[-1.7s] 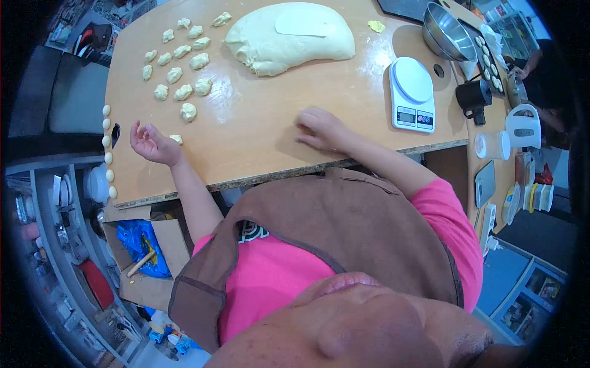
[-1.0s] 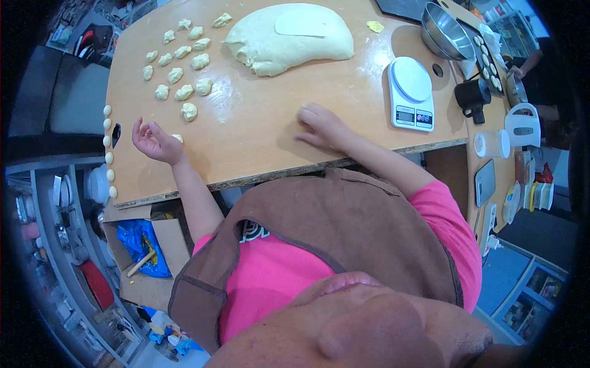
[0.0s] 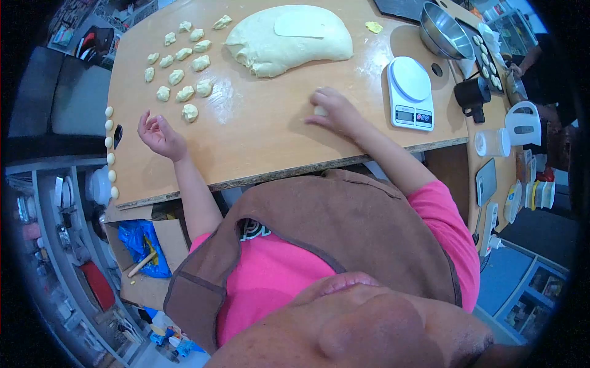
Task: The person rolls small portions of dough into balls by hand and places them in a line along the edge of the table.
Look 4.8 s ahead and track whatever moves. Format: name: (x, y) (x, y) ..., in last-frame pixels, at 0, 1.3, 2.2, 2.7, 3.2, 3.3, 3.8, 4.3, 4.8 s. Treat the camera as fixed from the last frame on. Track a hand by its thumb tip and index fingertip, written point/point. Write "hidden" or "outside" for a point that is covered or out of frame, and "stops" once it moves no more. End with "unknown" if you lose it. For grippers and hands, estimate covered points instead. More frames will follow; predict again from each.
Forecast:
small dough ball: (320, 111) (269, 109) (270, 120) (274, 114) (267, 116) (267, 117) (256, 115) (104, 89) (110, 97)
left hand: (160, 116)/(146, 113) (262, 104)/(273, 84) (265, 129)/(259, 93) (275, 115)/(275, 94) (276, 122)/(268, 94) (278, 123)/(269, 95) (246, 112)/(257, 94) (107, 88)/(98, 80) (113, 96)/(107, 92)
right hand: (310, 118)/(316, 101) (297, 119)/(299, 106) (291, 109)/(289, 103) (296, 114)/(290, 107) (290, 114)/(284, 108) (288, 113)/(285, 109) (291, 73)/(296, 58) (321, 125)/(329, 105) (321, 125)/(330, 104)

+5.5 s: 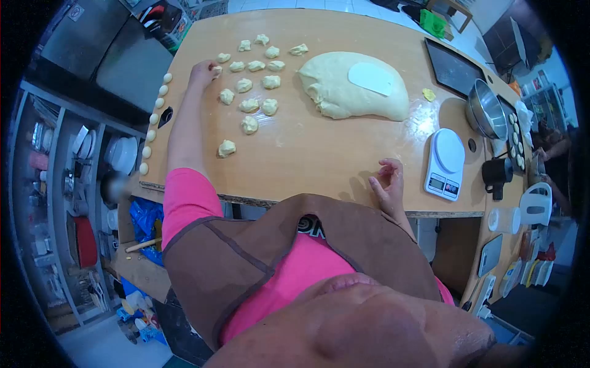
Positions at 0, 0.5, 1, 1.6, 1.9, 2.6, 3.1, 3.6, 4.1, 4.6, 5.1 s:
small dough ball: (217, 71) (366, 160) hidden hidden hidden hidden hidden hidden hidden hidden hidden
left hand: (218, 68)/(216, 61) (359, 161)/(364, 150) (255, 129)/(224, 103) (228, 127)/(204, 115) (220, 127)/(196, 116) (219, 127)/(198, 115) (215, 125)/(193, 115) (216, 125)/(195, 114) stops
right hand: (370, 176)/(383, 160) (401, 157)/(404, 150) (360, 182)/(350, 161) (325, 174)/(328, 162) (338, 160)/(344, 150) (341, 147)/(344, 139) (349, 182)/(350, 175) (351, 159)/(354, 148) (337, 181)/(344, 172) (359, 174)/(369, 165) (339, 171)/(350, 160)

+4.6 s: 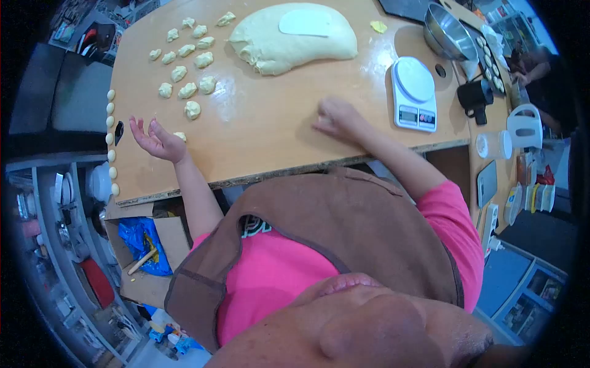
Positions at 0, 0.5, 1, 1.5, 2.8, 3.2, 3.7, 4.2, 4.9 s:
small dough ball: hidden hidden hidden (320, 114) (290, 111) (290, 113) (281, 112) (148, 71) (110, 81)
right hand: (316, 124)/(324, 113) (291, 128)/(300, 112) (313, 138)/(320, 122) (312, 122)/(319, 105) (308, 122)/(312, 106) (309, 114)/(302, 110) (300, 108)/(299, 105) (312, 127)/(311, 102) (315, 127)/(315, 108)

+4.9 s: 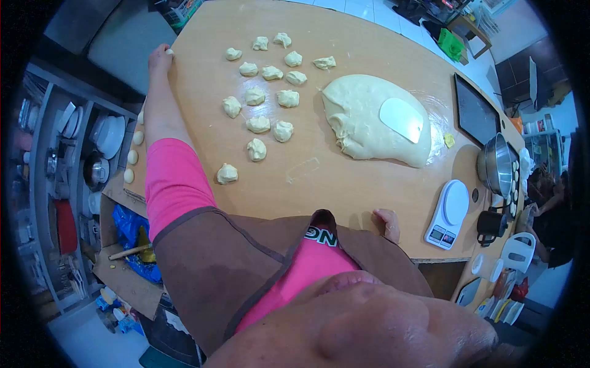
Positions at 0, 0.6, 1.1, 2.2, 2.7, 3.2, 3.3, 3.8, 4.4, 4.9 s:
small dough ball: (233, 54) (236, 54) hidden hidden hidden hidden hidden (374, 195) hidden hidden
left hand: (172, 51)/(167, 44) (237, 56)/(237, 42) (274, 30)/(282, 8) (232, 173)/(213, 163) (217, 167)/(203, 159) (214, 168)/(199, 161) (208, 166)/(193, 159) (213, 165)/(198, 157) (208, 165)/(191, 158) (214, 164)/(198, 155)
right hand: (367, 223)/(375, 209) (364, 228)/(380, 208) (389, 226)/(398, 208) (342, 255)/(334, 236) (376, 214)/(382, 212) (344, 213)/(349, 202) (359, 235)/(362, 226) (362, 204)/(369, 190) (361, 236)/(364, 227) (361, 197)/(369, 190)

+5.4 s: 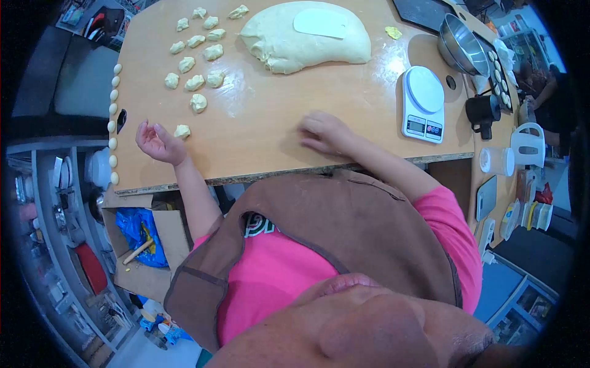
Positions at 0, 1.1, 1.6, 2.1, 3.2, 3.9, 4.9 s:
small dough ball: hidden hidden (330, 115) (320, 118) (304, 122) (286, 114) (118, 55)
left hand: (156, 123)/(142, 123) (156, 124)/(143, 123) (158, 121)/(144, 120) (164, 119)/(151, 117) (297, 123)/(303, 101) (279, 116)/(283, 95) (121, 54)/(116, 50)
right hand: (303, 138)/(303, 129) (320, 140)/(327, 126) (322, 128)/(328, 109) (306, 131)/(309, 104) (321, 122)/(319, 117) (303, 116)/(302, 111) (318, 127)/(322, 111)

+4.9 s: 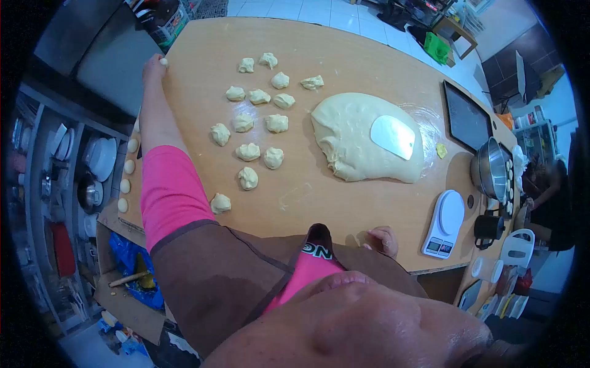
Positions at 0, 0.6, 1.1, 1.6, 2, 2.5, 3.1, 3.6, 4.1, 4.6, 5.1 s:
small dough piece: (235, 94) (235, 94) (231, 64) (366, 224) (366, 224) hidden hidden hidden hidden hidden hidden
left hand: (165, 61)/(161, 53) (212, 59)/(210, 48) (230, 67)/(234, 53) (361, 264)/(393, 212) (245, 206)/(192, 186) (211, 207)/(164, 199) (220, 207)/(172, 195) (215, 209)/(167, 196) (210, 204)/(163, 194) (212, 204)/(165, 193) (207, 202)/(159, 195)
right hand: (361, 241)/(370, 229) (360, 243)/(370, 230) (375, 243)/(382, 229) (444, 136)/(466, 132) (396, 223)/(421, 199) (345, 248)/(340, 225) (353, 220)/(355, 205) (334, 248)/(339, 236) (362, 243)/(365, 234) (345, 221)/(347, 212) (350, 251)/(350, 242)

